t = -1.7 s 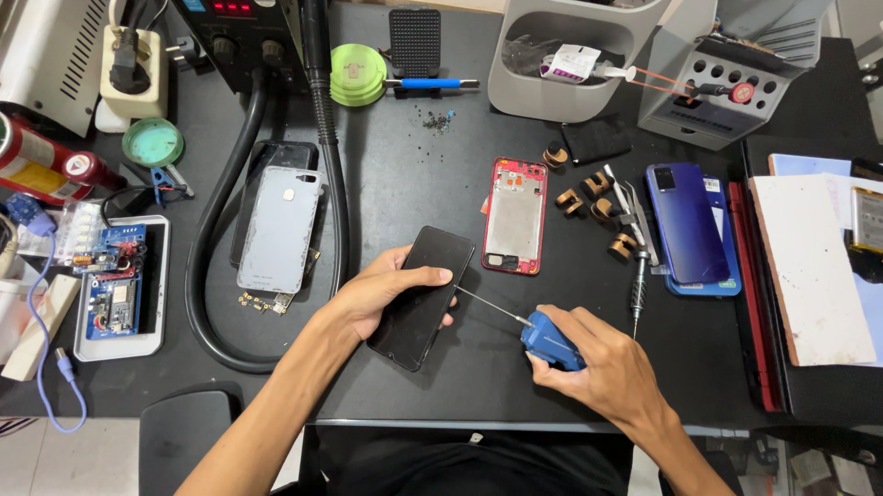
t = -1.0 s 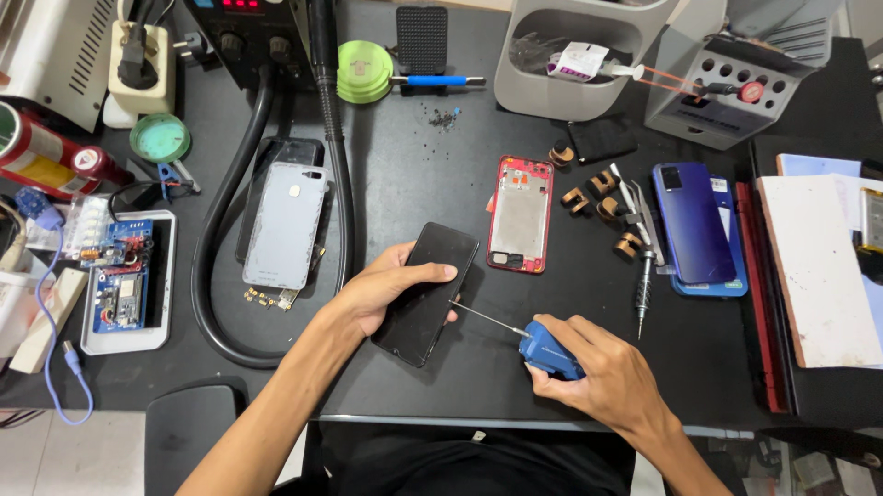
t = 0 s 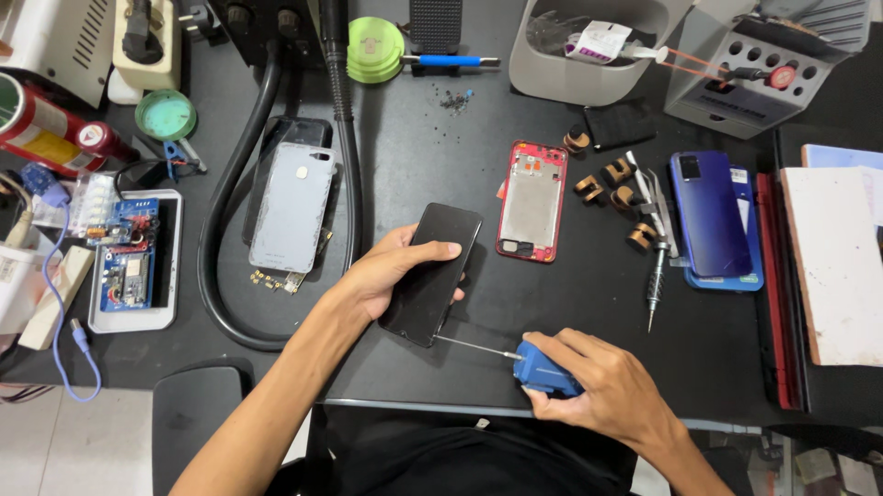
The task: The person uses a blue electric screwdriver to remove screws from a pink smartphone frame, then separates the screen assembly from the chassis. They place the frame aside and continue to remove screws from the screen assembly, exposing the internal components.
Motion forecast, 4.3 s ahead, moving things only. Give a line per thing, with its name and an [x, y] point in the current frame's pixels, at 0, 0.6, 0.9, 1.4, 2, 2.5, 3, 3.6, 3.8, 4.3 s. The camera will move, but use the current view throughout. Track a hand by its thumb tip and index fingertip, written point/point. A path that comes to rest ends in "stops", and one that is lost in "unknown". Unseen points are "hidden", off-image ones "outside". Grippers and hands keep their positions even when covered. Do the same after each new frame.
black smartphone screen assembly with battery: [432, 274] [418, 274] [420, 280] [456, 289] [466, 277] [359, 320] [379, 343] [372, 330] [360, 319] [364, 322]
blue electric screwdriver: [546, 372] [595, 296] [604, 326] stops
white rectangular board: [837, 266] [837, 266] [837, 266] [799, 240] [728, 240] [499, 329] [469, 342] [463, 347] stops
pink-red smartphone frame: [531, 201] [531, 201] [531, 201] [531, 201] [524, 162] [517, 150] stops
left hand: [455, 248]/[455, 244] [443, 247]/[441, 246] [449, 256]/[449, 254] [483, 264]/[480, 262] [491, 248]/[494, 241] [374, 296]/[387, 285] [398, 322]/[407, 312] [389, 310]/[397, 298] [377, 294]/[384, 283] [383, 300]/[392, 286]
right hand: [535, 388]/[530, 335] [560, 301]/[597, 274] [555, 294]/[606, 261] [745, 277]/[834, 237] [674, 294]/[738, 231] [496, 389]/[508, 320] [455, 394]/[463, 326] [533, 289]/[545, 284] [515, 234]/[525, 228] [503, 147]/[487, 128]

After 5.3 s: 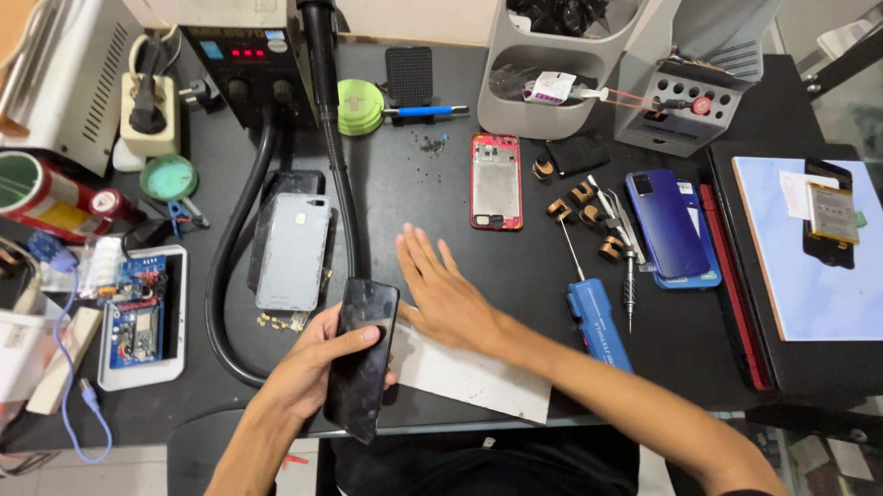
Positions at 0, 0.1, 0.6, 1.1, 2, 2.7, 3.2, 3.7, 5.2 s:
black smartphone screen assembly with battery: [362, 358] [358, 358] [366, 354] [364, 359] [355, 360] [364, 363] [365, 358] [366, 359] [384, 377]
left hand: [374, 331]/[382, 318] [371, 328]/[380, 315] [378, 325]/[386, 311] [376, 333]/[387, 316] [368, 331]/[377, 318] [377, 333]/[385, 320] [381, 330]/[388, 315] [383, 329]/[387, 318] [403, 350]/[404, 344]
right hand: [389, 307]/[401, 236] [388, 285]/[392, 224] [421, 287]/[401, 230] [435, 312]/[421, 243] [378, 274]/[371, 201] [412, 283]/[388, 219] [416, 216]/[405, 158] [423, 227]/[406, 174] [562, 348]/[588, 277]

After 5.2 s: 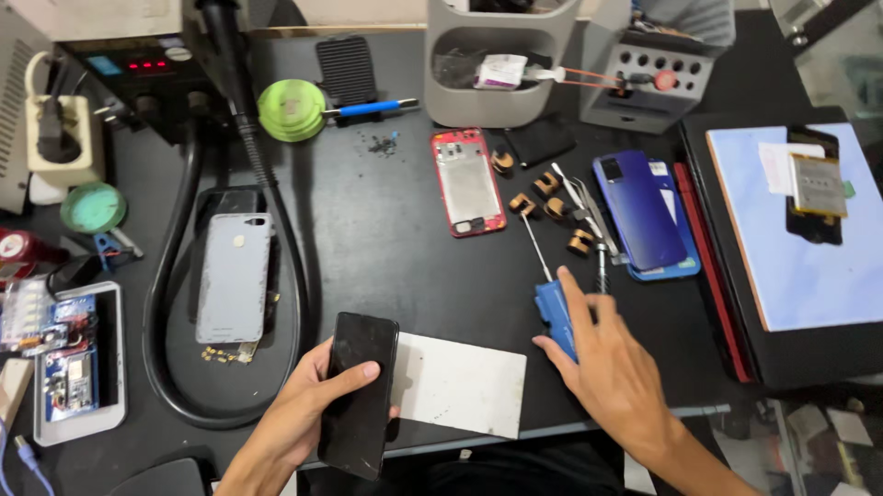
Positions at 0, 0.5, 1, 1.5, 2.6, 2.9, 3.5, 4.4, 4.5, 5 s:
black smartphone screen assembly with battery: [359, 393] [379, 369] [391, 355] [365, 341] [414, 259] [396, 258] [370, 246] [423, 340] [420, 341] [415, 349]
blue electric screwdriver: [559, 320] [657, 234] [661, 219] [675, 236] stops
white rectangular board: [453, 386] [453, 386] [453, 386] [460, 381] [479, 304] [453, 309] stops
small phone motherboard: hidden hidden hidden hidden [421, 307] [410, 304] [419, 279] [418, 292] [416, 293] [416, 299]
left hand: [375, 364]/[379, 355] [391, 335]/[392, 332] [393, 323]/[404, 311] [347, 292]/[375, 309] [361, 206]/[438, 207] [335, 205]/[417, 201] [319, 230]/[375, 196] [426, 312]/[458, 313] [426, 314]/[453, 313] [426, 327]/[441, 297]
right hand: [542, 346]/[566, 270] [636, 248]/[675, 194] [645, 229]/[680, 178] [479, 445]/[474, 348] [494, 300]/[485, 255] [454, 304]/[447, 280] [436, 309]/[428, 289] [460, 281]/[458, 259] [461, 283]/[455, 263] [442, 298]/[444, 283]

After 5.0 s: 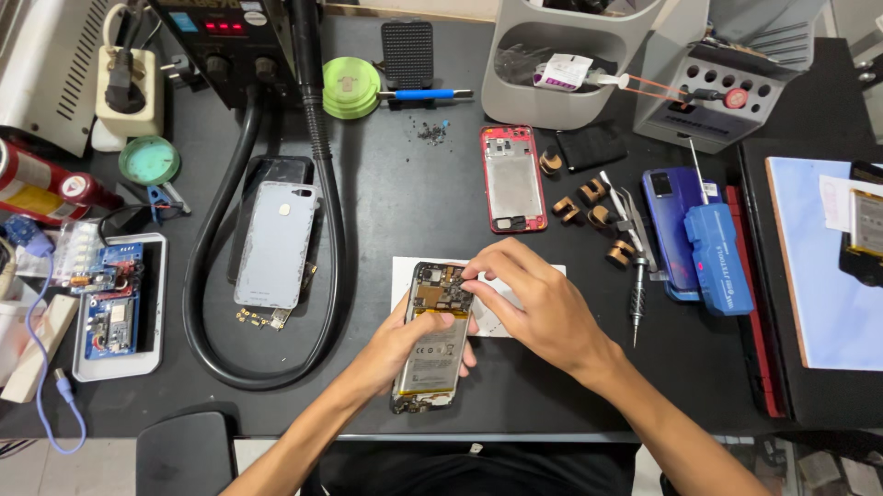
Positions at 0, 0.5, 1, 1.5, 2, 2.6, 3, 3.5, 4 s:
small phone motherboard: [441, 289] [441, 291] [450, 285] [454, 297] [456, 301] [459, 299] [455, 297] [435, 270] [444, 284]
left hand: [447, 318]/[464, 290] [444, 320]/[458, 294] [457, 315]/[468, 286] [452, 323]/[469, 305] [453, 328]/[469, 308] [457, 326]/[472, 311] [455, 300]/[469, 309] [410, 269]/[461, 306] [437, 290]/[462, 303]
right hand: [469, 291]/[472, 277] [467, 292]/[470, 280] [474, 285]/[477, 272] [480, 298]/[490, 286] [480, 300]/[490, 288] [482, 297]/[492, 287] [482, 298]/[490, 288] [451, 318]/[443, 294] [453, 323]/[458, 309]

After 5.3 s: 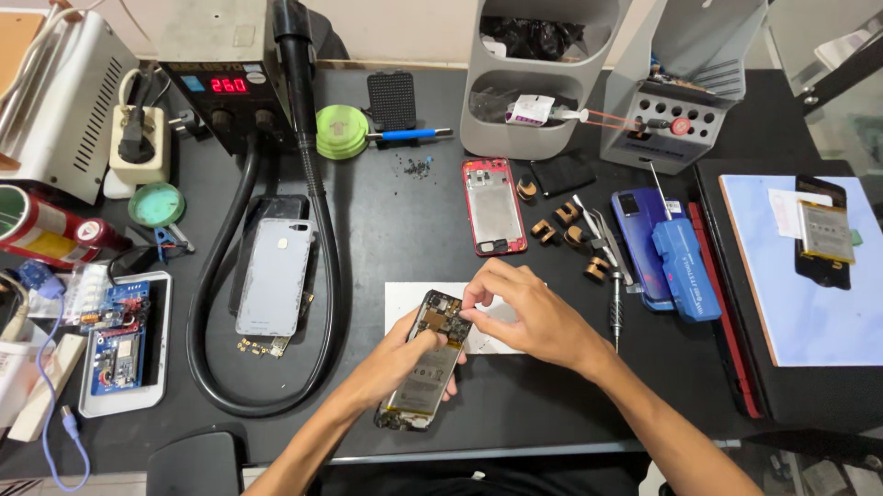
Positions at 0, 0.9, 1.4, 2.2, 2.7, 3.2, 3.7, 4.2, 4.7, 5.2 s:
black smartphone screen assembly with battery: [424, 361] [420, 345] [466, 245] [488, 215] stops
small phone motherboard: [444, 318] [465, 263] [577, 193] [489, 246] [457, 278] [465, 287] [465, 297] [456, 291] [441, 281] [449, 287]
left hand: [439, 338]/[457, 323] [419, 312]/[446, 318] [449, 233]/[452, 220] [453, 271]/[454, 236] [445, 287]/[453, 284] [460, 295]/[466, 299] [464, 304]/[471, 296] [452, 293]/[458, 290] [436, 277]/[445, 281] [443, 283]/[454, 285]
right hand: [466, 320]/[474, 310] [494, 274]/[505, 254] [607, 209]/[630, 182] [520, 250]/[523, 232] [481, 295]/[485, 279] [482, 299]/[483, 282] [481, 306]/[481, 291] [489, 303]/[492, 293] [493, 173]/[496, 167] [482, 267]/[479, 256]

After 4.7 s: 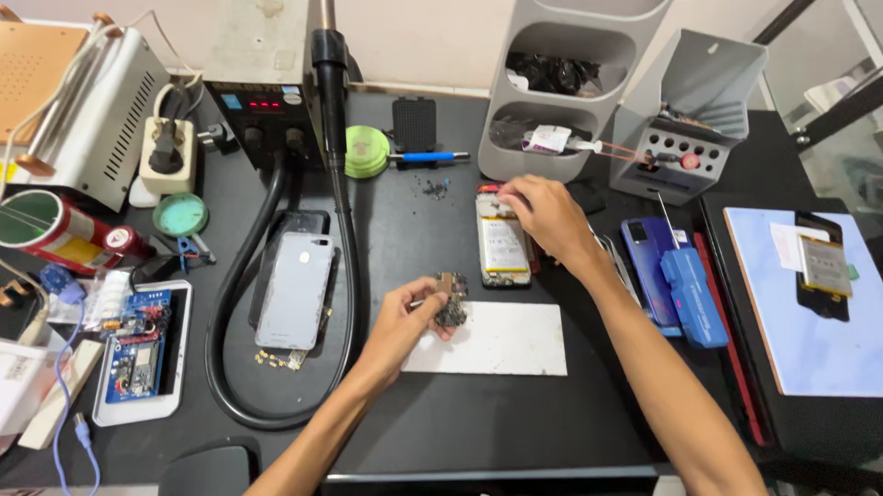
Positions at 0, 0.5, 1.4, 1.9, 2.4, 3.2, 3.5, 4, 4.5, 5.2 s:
black smartphone screen assembly with battery: [504, 241] [504, 241] [504, 241] [504, 241] [504, 241] [490, 226] [486, 231] [533, 231] [583, 218] [530, 265]
small phone motherboard: [450, 299] [459, 305] [463, 311] [450, 292] [489, 320] [415, 286] [417, 287] [436, 272] [481, 213] [486, 209]
left hand: [446, 295]/[454, 299] [453, 301]/[464, 303] [458, 311]/[466, 304] [446, 294]/[450, 296] [475, 323]/[472, 319] [391, 282]/[395, 269] [399, 286]/[402, 273] [420, 272]/[422, 254] [461, 215]/[456, 186] [437, 234]/[445, 221]
right hand: [505, 195]/[507, 190] [494, 286]/[491, 276] [484, 299]/[491, 291] [505, 203]/[508, 199] [493, 345]/[498, 300] [442, 263]/[487, 221] [466, 265]/[494, 220] [559, 216]/[508, 221] [602, 210]/[545, 216] [518, 305]/[520, 242]

